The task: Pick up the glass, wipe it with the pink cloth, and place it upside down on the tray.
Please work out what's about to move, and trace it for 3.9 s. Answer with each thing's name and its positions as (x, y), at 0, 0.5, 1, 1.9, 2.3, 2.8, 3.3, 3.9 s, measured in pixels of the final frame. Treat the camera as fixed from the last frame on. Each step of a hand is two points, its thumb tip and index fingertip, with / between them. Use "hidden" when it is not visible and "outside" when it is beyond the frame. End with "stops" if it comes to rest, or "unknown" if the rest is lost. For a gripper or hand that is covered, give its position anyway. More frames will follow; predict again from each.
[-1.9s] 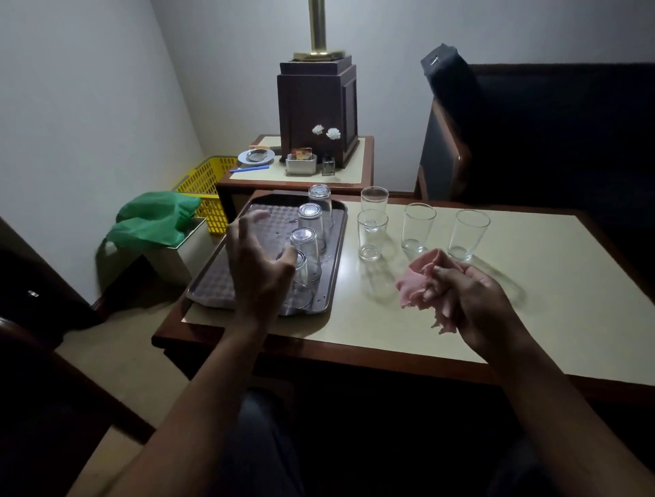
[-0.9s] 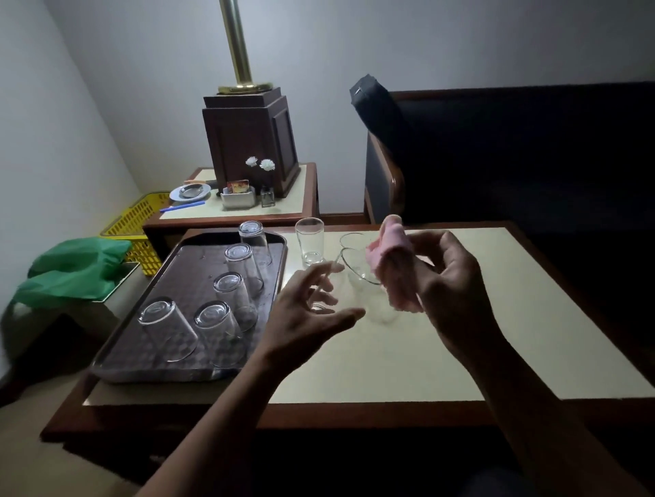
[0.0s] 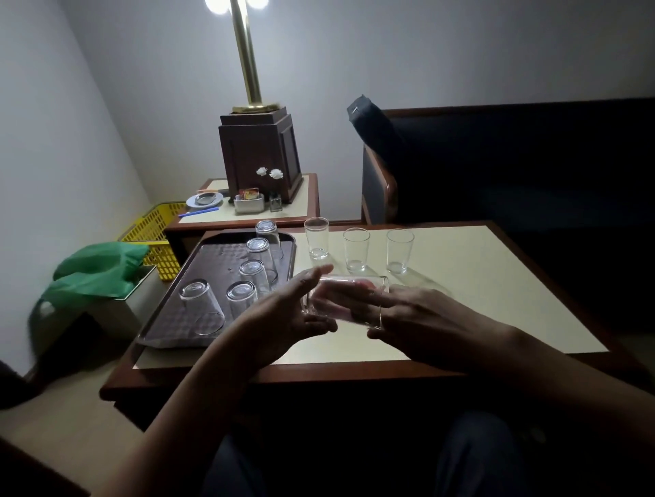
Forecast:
pink cloth: (338, 296) (333, 291) (333, 292) (321, 281) (325, 287) (347, 273) (361, 284) (364, 266)
clear drinking glass: (346, 299) (350, 297) (340, 292) (340, 284) (335, 290) (343, 275) (341, 289) (340, 300)
left hand: (323, 273)/(336, 273) (329, 272)/(337, 274) (325, 274)/(343, 281) (322, 289)/(327, 262) (319, 262)/(336, 262) (323, 267)/(337, 265) (321, 312)/(316, 270) (315, 279)/(333, 295)
right hand: (364, 336)/(334, 303) (383, 331)/(332, 296) (368, 311)/(347, 319) (353, 313)/(334, 270) (347, 319)/(316, 291) (357, 302)/(325, 277) (384, 276)/(364, 278) (366, 276)/(364, 253)

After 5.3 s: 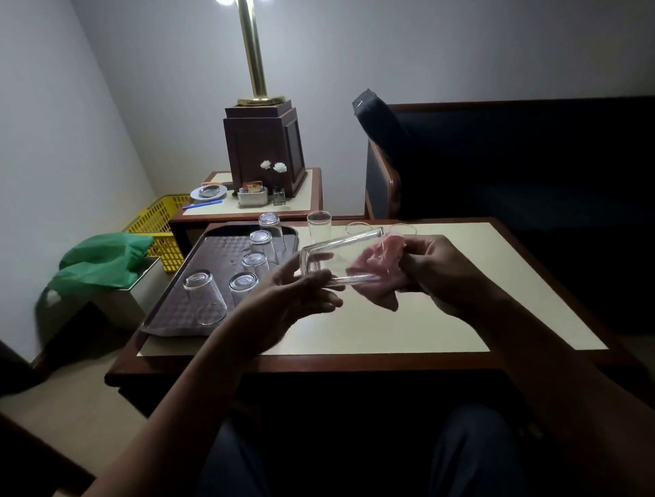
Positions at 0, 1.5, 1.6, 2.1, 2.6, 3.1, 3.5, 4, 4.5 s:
pink cloth: (379, 271) (372, 249) (363, 252) (367, 277) (356, 236) (354, 268) (343, 277) (330, 309) (356, 261)
clear drinking glass: (343, 259) (350, 274) (344, 281) (346, 276) (332, 271) (330, 271) (321, 267) (324, 267) (329, 273)
left hand: (332, 280)/(332, 259) (344, 300)/(339, 275) (338, 307)/(337, 280) (359, 305)/(337, 264) (326, 266)/(336, 256) (311, 264)/(328, 259) (310, 259)/(325, 261) (303, 260)/(321, 260) (310, 269)/(328, 276)
right hand: (381, 250)/(372, 254) (384, 244)/(370, 253) (376, 256)/(372, 251) (377, 250)/(369, 265) (354, 253)/(351, 246) (347, 271)/(348, 253) (332, 296)/(332, 283) (331, 292)/(331, 280) (354, 251)/(356, 245)

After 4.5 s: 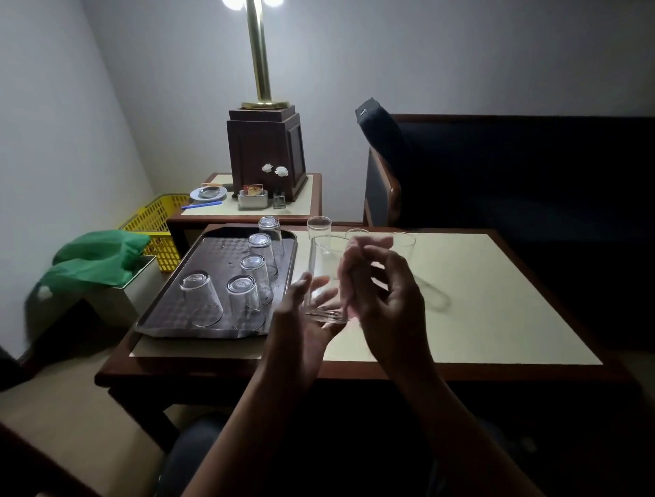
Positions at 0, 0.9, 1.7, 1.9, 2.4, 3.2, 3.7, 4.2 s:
pink cloth: (357, 268) (361, 277) (353, 300) (349, 315) (353, 310) (353, 293) (375, 269) (387, 281)
clear drinking glass: (330, 279) (336, 287) (326, 264) (330, 267) (330, 266) (331, 324) (347, 272) (354, 280)
left hand: (311, 274)/(328, 282) (331, 274)/(351, 286) (341, 280)/(341, 269) (327, 284)/(339, 270) (340, 267)/(339, 264) (332, 347)/(345, 292) (320, 255)/(317, 253) (346, 317)/(349, 255)
right hand: (356, 258)/(358, 252) (365, 258)/(359, 247) (363, 273)/(353, 266) (363, 283)/(343, 287) (359, 288)/(360, 274) (344, 288)/(328, 262) (376, 262)/(374, 246) (380, 264)/(372, 263)

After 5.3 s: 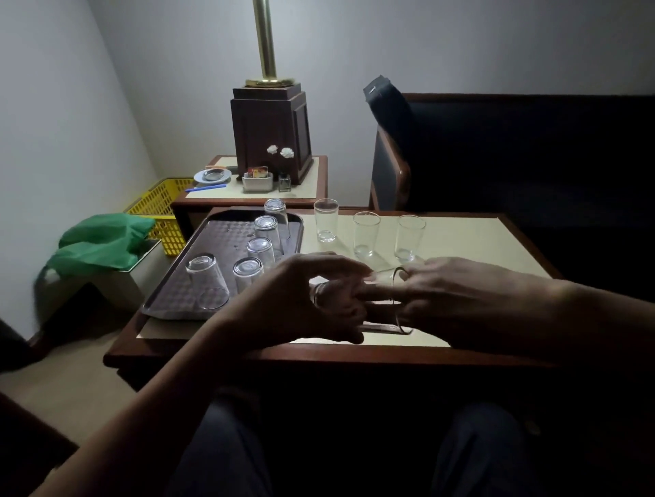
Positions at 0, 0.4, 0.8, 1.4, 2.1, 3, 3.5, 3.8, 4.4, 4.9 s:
pink cloth: (340, 297) (354, 295) (395, 261) (326, 276) (344, 259) (363, 263) (419, 253) (426, 252) (378, 253) (372, 280)
clear drinking glass: (363, 300) (350, 289) (319, 267) (291, 228) (207, 228) (218, 241) (224, 248) stops
clear drinking glass: (365, 235) (365, 235) (365, 235) (365, 235) (365, 235) (365, 235) (367, 232) (371, 236) (358, 273) (353, 307)
left hand: (356, 333)/(368, 268) (342, 315)/(347, 263) (328, 274)/(319, 257) (320, 239)/(291, 228) (212, 231)/(202, 211) (275, 205)/(271, 190) (378, 246)/(356, 227) (383, 242)/(369, 237) (369, 265)/(365, 274) (364, 305)/(359, 286)
right hand: (413, 303)/(378, 308) (375, 317)/(354, 293) (421, 236)/(396, 238) (341, 265)/(339, 250) (348, 248)/(350, 236) (372, 260)/(370, 247) (427, 255)/(424, 242) (438, 252)/(430, 243) (384, 253)/(376, 229) (380, 283)/(372, 253)

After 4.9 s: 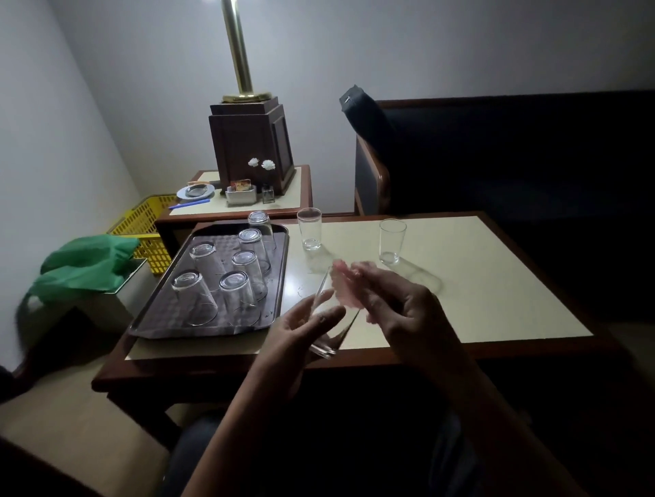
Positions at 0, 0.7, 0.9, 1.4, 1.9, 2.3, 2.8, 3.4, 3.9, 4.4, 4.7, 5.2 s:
pink cloth: (349, 286) (377, 298) (356, 287) (338, 327) (337, 310) (332, 297) (338, 307) (348, 312) (351, 311) (347, 310) (349, 312) (345, 322)
clear drinking glass: (335, 313) (342, 313) (322, 307) (344, 325) (351, 311) (343, 296) (349, 301) (349, 316) (340, 311) (354, 313) (351, 309) (341, 324)
left hand: (344, 310)/(340, 292) (340, 337)/(329, 298) (316, 305)/(313, 307) (321, 305)/(338, 312) (342, 346)/(330, 286) (305, 325)/(323, 290) (330, 294)/(338, 288) (334, 328)/(330, 294) (327, 334)/(317, 288) (350, 339)/(340, 290) (331, 298)/(340, 306) (336, 326)/(334, 316)
right hand: (357, 288)/(347, 260) (373, 272)/(370, 272) (376, 296)/(355, 275) (391, 354)/(326, 333) (355, 330)/(331, 320) (348, 325)/(327, 320) (357, 339)/(335, 330) (367, 353)/(339, 324) (366, 322)/(351, 298) (372, 334)/(348, 309) (364, 342)/(349, 320) (363, 341)/(344, 325)

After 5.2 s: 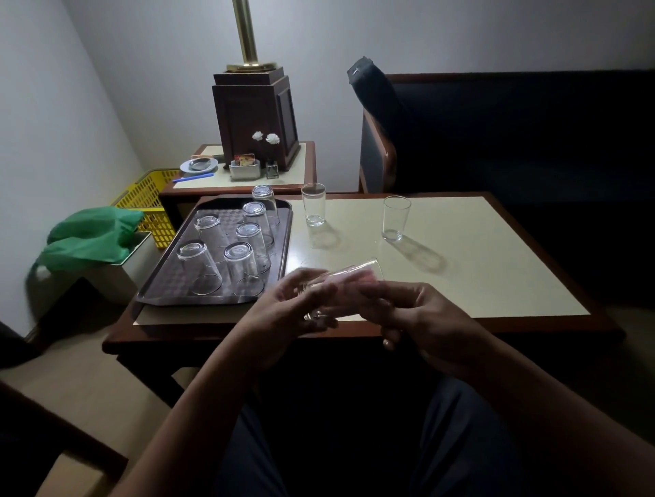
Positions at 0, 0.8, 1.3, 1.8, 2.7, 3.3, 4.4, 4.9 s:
pink cloth: (348, 289) (364, 239) (371, 266) (366, 270) (365, 276) (364, 275) (358, 246) (349, 233)
clear drinking glass: (343, 292) (342, 281) (346, 268) (345, 290) (341, 295) (332, 273) (332, 271) (324, 251)
left hand: (338, 293)/(337, 285) (321, 269)/(343, 277) (339, 298)/(328, 248) (338, 324)/(339, 275) (337, 314)/(341, 278) (341, 304)/(328, 260) (324, 248)/(340, 252) (317, 240)/(344, 240)
right hand: (364, 307)/(346, 291) (364, 252)/(369, 229) (363, 267)/(361, 259) (356, 276)/(360, 264) (345, 245)/(325, 235) (378, 249)/(367, 260) (354, 258)/(361, 218) (334, 258)/(348, 210)

